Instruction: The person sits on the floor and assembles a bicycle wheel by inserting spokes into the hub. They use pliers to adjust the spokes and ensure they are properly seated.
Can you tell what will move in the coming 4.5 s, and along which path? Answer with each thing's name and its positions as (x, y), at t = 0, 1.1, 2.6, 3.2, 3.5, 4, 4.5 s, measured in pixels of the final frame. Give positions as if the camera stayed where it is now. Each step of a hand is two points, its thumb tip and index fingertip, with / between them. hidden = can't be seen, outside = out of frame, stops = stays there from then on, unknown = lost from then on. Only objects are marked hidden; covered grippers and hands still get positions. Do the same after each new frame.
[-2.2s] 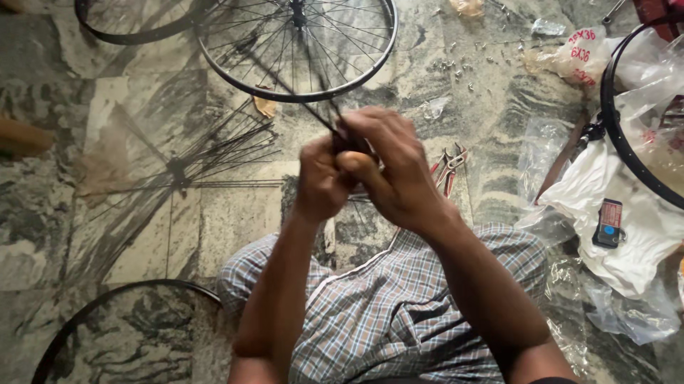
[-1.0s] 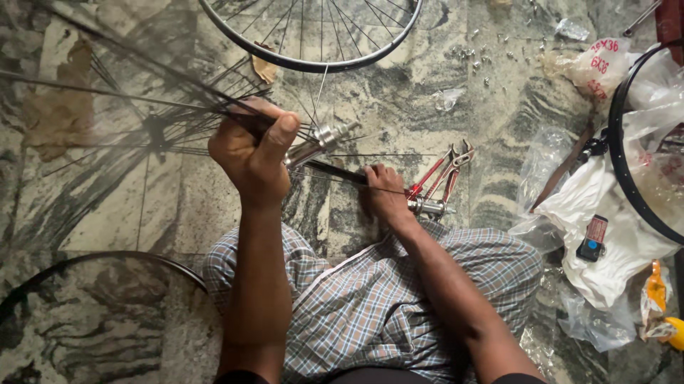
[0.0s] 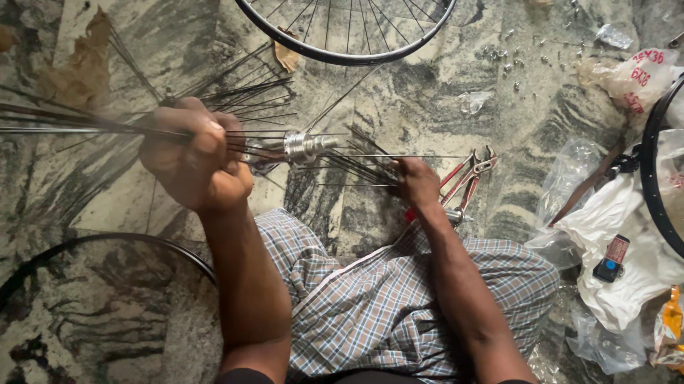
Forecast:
silver wheel hub with black spokes: (291, 148) (330, 123) (341, 151) (375, 200) (376, 204) (382, 209) (382, 208)
bunch of black spokes: (376, 169) (596, 166) (506, 176) (623, 250) (532, 372) (483, 315) (432, 247)
left hand: (201, 131)/(204, 128) (319, 104)/(314, 111) (253, 91)/(260, 101) (304, 128)/(313, 135) (318, 128)/(324, 135) (331, 138)/(337, 145) (326, 129)/(335, 138)
right hand: (396, 165)/(396, 160) (579, 160)/(580, 150) (496, 172)/(496, 163) (581, 210)/(567, 205) (511, 269)/(504, 237) (473, 241)/(460, 214) (421, 192)/(412, 182)

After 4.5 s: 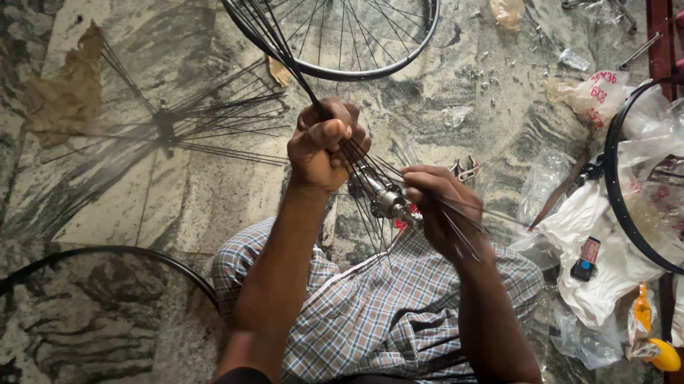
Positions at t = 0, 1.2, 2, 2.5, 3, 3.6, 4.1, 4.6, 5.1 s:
silver wheel hub with black spokes: (382, 195) (361, 150) (362, 157) (370, 173) (372, 159) (371, 155) (371, 156) (374, 158) (377, 158)
bunch of black spokes: (438, 203) (509, 146) (526, 150) (465, 175) (566, 211) (552, 196) (551, 174) (528, 171) (498, 157)
left hand: (330, 123)/(337, 134) (305, 52)/(318, 74) (305, 56)/(317, 79) (312, 55)/(326, 79) (303, 57)/(317, 78) (298, 56)/(312, 79) (301, 55)/(314, 78) stops
right hand: (414, 184)/(405, 176) (464, 146)/(444, 137) (475, 149)/(452, 138) (426, 162)/(418, 160) (583, 223)/(550, 192) (547, 201)/(516, 179) (531, 182)/(503, 161) (489, 172)/(468, 158) (441, 155)/(422, 152)

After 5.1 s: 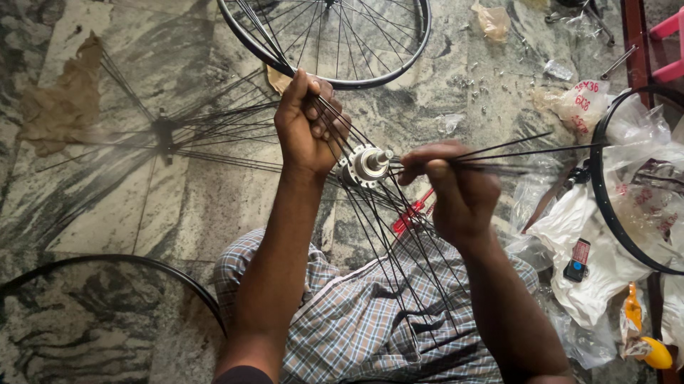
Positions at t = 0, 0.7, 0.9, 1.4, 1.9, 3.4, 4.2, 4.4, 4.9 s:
silver wheel hub with black spokes: (368, 165) (382, 151) (382, 151) (383, 147) (381, 144) (380, 140) (378, 143) (379, 140) (374, 145)
bunch of black spokes: (481, 161) (541, 219) (530, 217) (525, 222) (526, 209) (482, 178) (520, 199) (510, 194) (447, 209)
left hand: (297, 71)/(309, 92) (278, 92)/(294, 109) (276, 99)/(292, 112) (274, 97)/(292, 112) (274, 99)/(289, 110) (271, 97)/(289, 112) (271, 98)/(290, 111) (271, 97)/(290, 111) (270, 107)/(287, 118)
right hand: (429, 160)/(411, 158) (536, 215)/(516, 197) (519, 214)/(497, 195) (509, 223)/(495, 197) (512, 206)/(491, 189) (424, 166)/(421, 161) (504, 198)/(473, 185) (494, 190)/(469, 184) (426, 183)/(431, 179)

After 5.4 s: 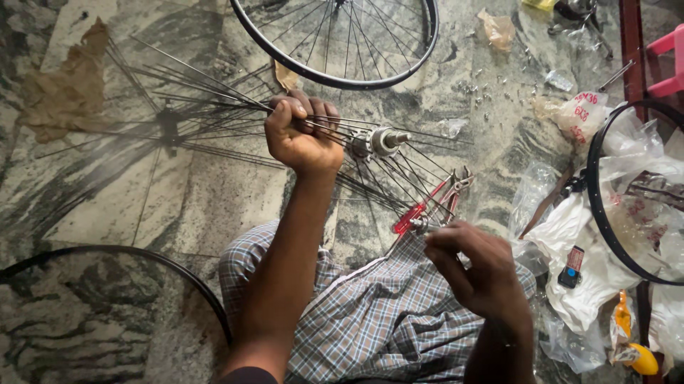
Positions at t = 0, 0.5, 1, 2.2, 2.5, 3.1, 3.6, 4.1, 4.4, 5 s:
silver wheel hub with black spokes: (378, 142) (381, 140) (384, 148) (389, 153) (388, 154) (344, 144) (319, 145) (314, 150) (340, 149) (363, 164)
bunch of black spokes: (470, 261) (555, 286) (488, 212) (490, 203) (485, 197) hidden hidden hidden hidden hidden
single black spoke: hidden hidden hidden hidden hidden hidden (353, 179) (411, 175) (472, 151) (439, 158)
left hand: (279, 103)/(295, 116) (285, 100)/(298, 114) (289, 105)/(303, 121) (296, 104)/(311, 122) (297, 105)/(311, 121) (251, 89)/(267, 106) (226, 91)/(238, 103) (212, 91)/(227, 104) (243, 91)/(259, 107) (287, 103)/(297, 116)
right hand: (428, 250)/(427, 245) (557, 258)/(548, 238) (470, 205)/(475, 187) (464, 197)/(454, 181) (455, 187)/(445, 170) (444, 169)/(444, 163) (366, 202)/(359, 189) (409, 167)/(408, 162) (496, 140)/(512, 136) (444, 160)/(465, 151)

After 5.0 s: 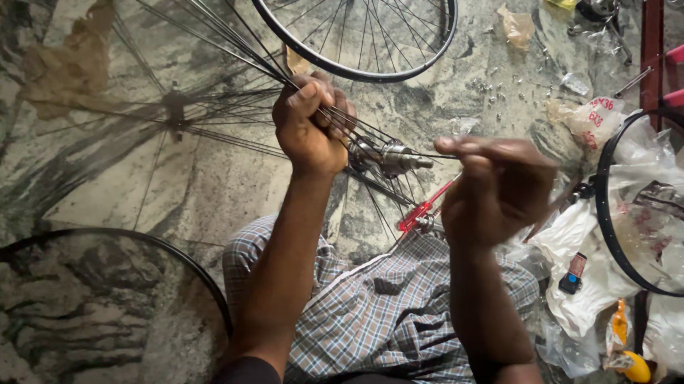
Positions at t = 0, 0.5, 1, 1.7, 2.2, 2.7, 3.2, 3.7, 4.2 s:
silver wheel hub with black spokes: (385, 159) (384, 160) (393, 158) (354, 156) (335, 153) (338, 157) (345, 155) (370, 156) (390, 173)
single black spoke: (470, 159) (483, 171) hidden hidden hidden hidden hidden hidden hidden
bunch of black spokes: (379, 188) (379, 188) (379, 188) (379, 188) (363, 179) (377, 151) (500, 140) (524, 168) (615, 207)
left hand: (310, 90)/(319, 104) (316, 91)/(325, 108) (313, 85)/(320, 104) (287, 95)/(286, 104) (272, 94)/(277, 102) (266, 90)/(275, 102) (264, 79)/(276, 98) (292, 82)/(301, 98) (328, 98)/(332, 108)
right hand: (476, 161)/(500, 154) (416, 161)/(430, 153) (401, 168)/(419, 140) (411, 184)/(416, 174) (369, 183)/(370, 174) (386, 164)/(388, 159) (475, 148)/(468, 143) (508, 163)/(500, 167) (539, 189)/(537, 181)

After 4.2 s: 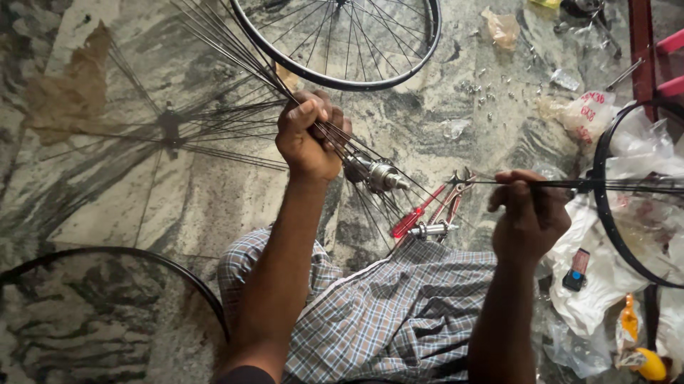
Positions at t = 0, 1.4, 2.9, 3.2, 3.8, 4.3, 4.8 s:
silver wheel hub with black spokes: (374, 174) (372, 179) (367, 185) (367, 184) (371, 188) (370, 181) (372, 181)
bunch of black spokes: (561, 185) (494, 216) (595, 255) (588, 251) (504, 225) (546, 251) (529, 259)
right hand: (521, 181)/(519, 173) (477, 205)/(474, 188) (479, 223)/(473, 206) (483, 219)/(478, 204) (412, 188)/(408, 184) (493, 231)/(474, 218) (468, 228)/(455, 214)

